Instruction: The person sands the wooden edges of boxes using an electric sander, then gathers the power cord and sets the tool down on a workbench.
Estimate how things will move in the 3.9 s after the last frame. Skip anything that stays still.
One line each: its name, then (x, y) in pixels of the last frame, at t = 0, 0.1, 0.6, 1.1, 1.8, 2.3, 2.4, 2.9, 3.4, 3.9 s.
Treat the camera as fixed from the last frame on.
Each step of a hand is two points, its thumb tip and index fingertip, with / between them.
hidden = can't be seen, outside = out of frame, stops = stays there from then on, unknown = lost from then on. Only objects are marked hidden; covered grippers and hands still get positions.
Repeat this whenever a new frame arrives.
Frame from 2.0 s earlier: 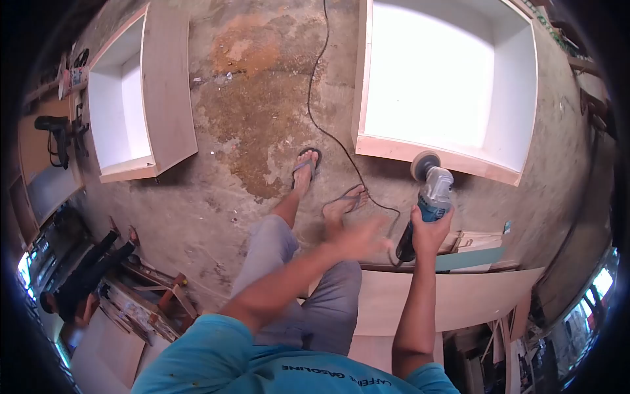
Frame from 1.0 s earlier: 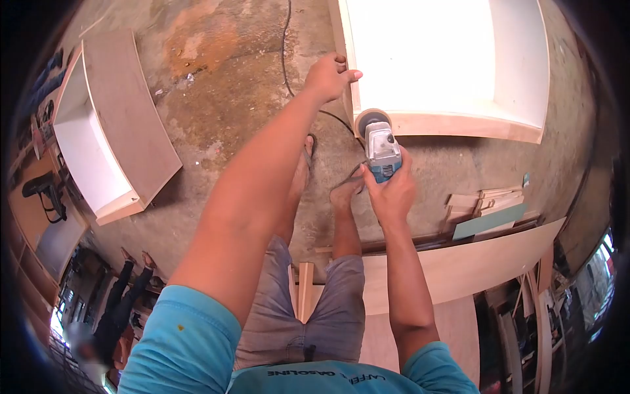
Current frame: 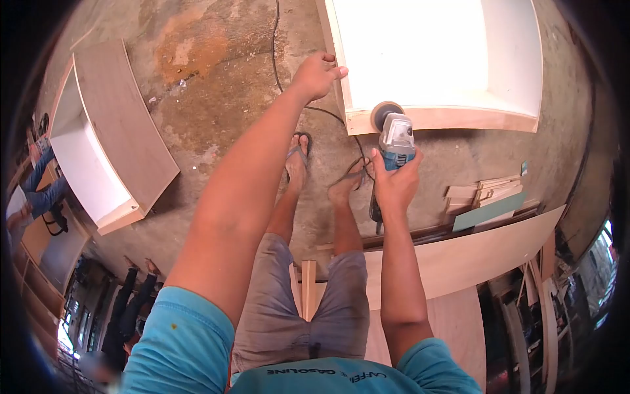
blue and silver electric disc sander: (396, 146) (390, 144) (410, 149) (432, 143) (458, 152) (421, 160) (410, 156) (370, 154) (375, 151) (376, 151)
left hand: (347, 71)/(331, 60) (347, 70)/(332, 60) (345, 72)/(332, 62) (346, 72)/(333, 63) (361, 113)/(339, 103) (351, 110)/(338, 104) (347, 110)/(339, 103) (290, 236)/(281, 223) (289, 266)/(283, 250) (288, 263)/(282, 247)
right hand: (374, 151)/(410, 144) (369, 152)/(406, 142) (391, 155)/(424, 146) (412, 146)/(441, 143) (444, 147)/(469, 151) (403, 166)/(433, 157) (390, 167)/(423, 152) (356, 169)/(387, 145) (356, 162)/(391, 146) (356, 160)/(392, 148)

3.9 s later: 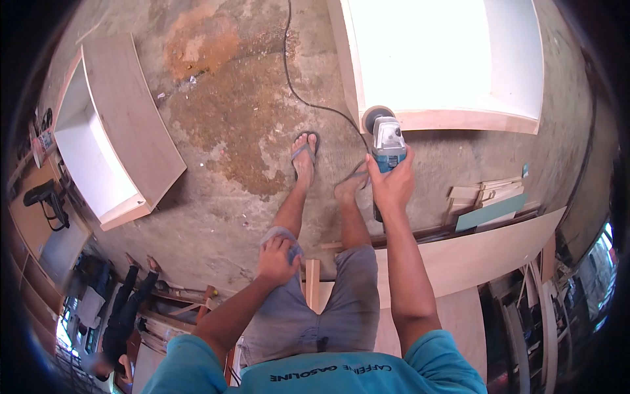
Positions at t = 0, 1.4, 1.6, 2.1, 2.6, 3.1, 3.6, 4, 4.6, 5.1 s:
blue and silver electric disc sander: (387, 148) (388, 143) (386, 138) (393, 157) (410, 174) (387, 157) (381, 159) (377, 155) (399, 155) (392, 145)
left hand: (297, 258)/(292, 242) (300, 255)/(293, 240) (302, 256)/(295, 240) (306, 230)/(294, 221) (364, 107)/(351, 104) (322, 116)/(319, 118) (293, 255)/(285, 242) (297, 258)/(290, 244) stops
right hand: (369, 155)/(402, 145) (369, 152)/(404, 140) (368, 149)/(402, 137) (373, 165)/(409, 160) (390, 181)/(424, 176) (372, 171)/(406, 154) (366, 174)/(398, 156) (363, 170)/(396, 151) (382, 167)/(417, 155) (380, 159)/(411, 143)

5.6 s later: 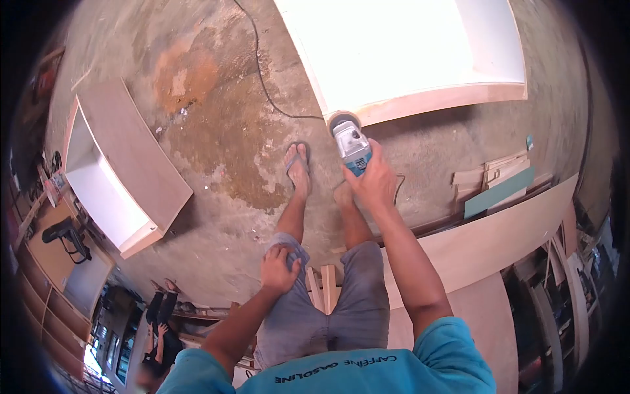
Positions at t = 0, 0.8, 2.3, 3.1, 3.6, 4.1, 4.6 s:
blue and silver electric disc sander: (352, 148) (390, 133) (348, 146) (348, 150) (343, 123) (315, 69) (335, 28)
left hand: (298, 261)/(290, 250) (287, 160)/(280, 157) (288, 236)/(280, 228) (296, 256)/(290, 244) (294, 253)/(288, 242) (290, 251)/(285, 239) (285, 247)/(279, 237)
right hand: (345, 165)/(374, 141) (377, 149)/(408, 133) (342, 165)/(367, 138) (338, 169)/(365, 143) (335, 142)/(361, 115) (306, 89)/(334, 62) (315, 42)/(357, 26)

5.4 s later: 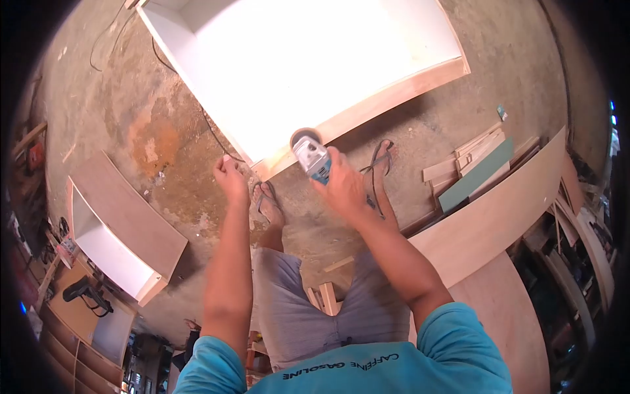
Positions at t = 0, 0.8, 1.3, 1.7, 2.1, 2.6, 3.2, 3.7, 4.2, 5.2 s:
blue and silver electric disc sander: (315, 163) (438, 92) (478, 78) (471, 92) (473, 92) (488, 171) (577, 321) (563, 317) (86, 129) (120, 32)
black power cord: (217, 140) (217, 140) (217, 140) (217, 140) (217, 140) (217, 140) (164, 199) (43, 119) (71, 70) (128, 33)
left hand: (226, 155)/(225, 157) (347, 116)/(328, 115) (333, 107)/(322, 113) (381, 124)/(358, 99) (374, 146)/(347, 116) (440, 250)/(440, 246) (71, 311)/(74, 303) unknown
right hand: (316, 181)/(331, 152) (433, 107)/(450, 94) (470, 81)/(486, 82) (465, 100)/(479, 96) (466, 95)/(481, 94) (495, 154)/(494, 145) unknown

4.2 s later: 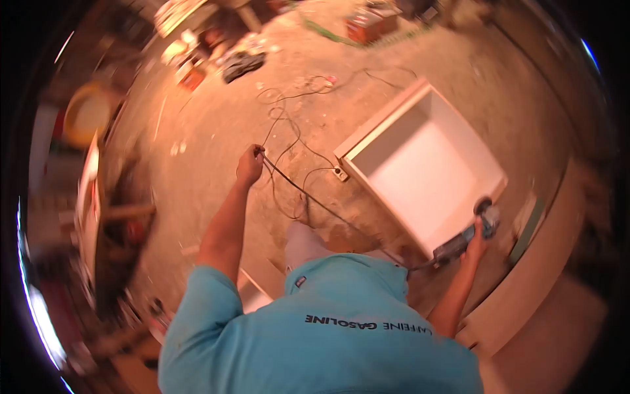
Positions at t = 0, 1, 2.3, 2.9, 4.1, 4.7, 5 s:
blue and silver electric disc sander: (469, 234) (347, 178) (369, 195) (402, 239) (360, 212) (306, 201) (276, 243)
black power cord: (300, 190) (318, 172) (318, 172) (318, 172) (318, 172) (318, 172) (298, 176)
left hand: (259, 158)/(261, 155) (344, 154)/(338, 146) (342, 145)/(338, 144) (336, 141)/(330, 145) (358, 146)/(355, 132) (254, 185)/(277, 186) (250, 134)/(260, 140)
right hand: (478, 219)/(481, 222) (337, 178)/(355, 183) (359, 193)/(376, 201) (396, 234)/(407, 246) (356, 201)/(360, 218) (317, 194)/(319, 212) (283, 255)/(293, 261)

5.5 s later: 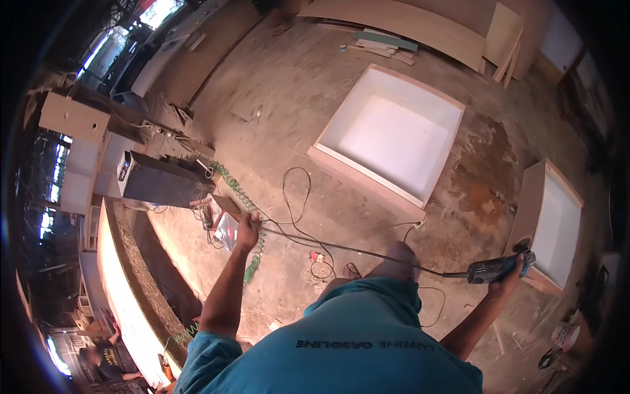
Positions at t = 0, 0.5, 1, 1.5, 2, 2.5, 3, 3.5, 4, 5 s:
blue and silver electric disc sander: (502, 266) (474, 227) (411, 171) (292, 98) (294, 86) (311, 112) (295, 121) (297, 124) (320, 125) (325, 123)
black power cord: (315, 242) (300, 162) (240, 143) (285, 66) (332, 117) stops
left hand: (258, 213)/(255, 220) (233, 111)/(233, 125) (207, 72)/(204, 75) (264, 9)/(263, 12) (280, 64)/(285, 68) (347, 96)/(356, 99) (327, 143)/(331, 145) (327, 143)/(333, 147) (350, 155)/(354, 158) (349, 154)/(353, 157)
right hand: (523, 254)/(515, 253) (496, 213)/(489, 215) (437, 157)/(432, 168) (311, 84)/(316, 101) (300, 78)/(297, 95) (310, 105)/(307, 118) (295, 111)/(289, 125) (298, 114)/(292, 129) (315, 117)/(315, 131) (320, 115)/(320, 130)

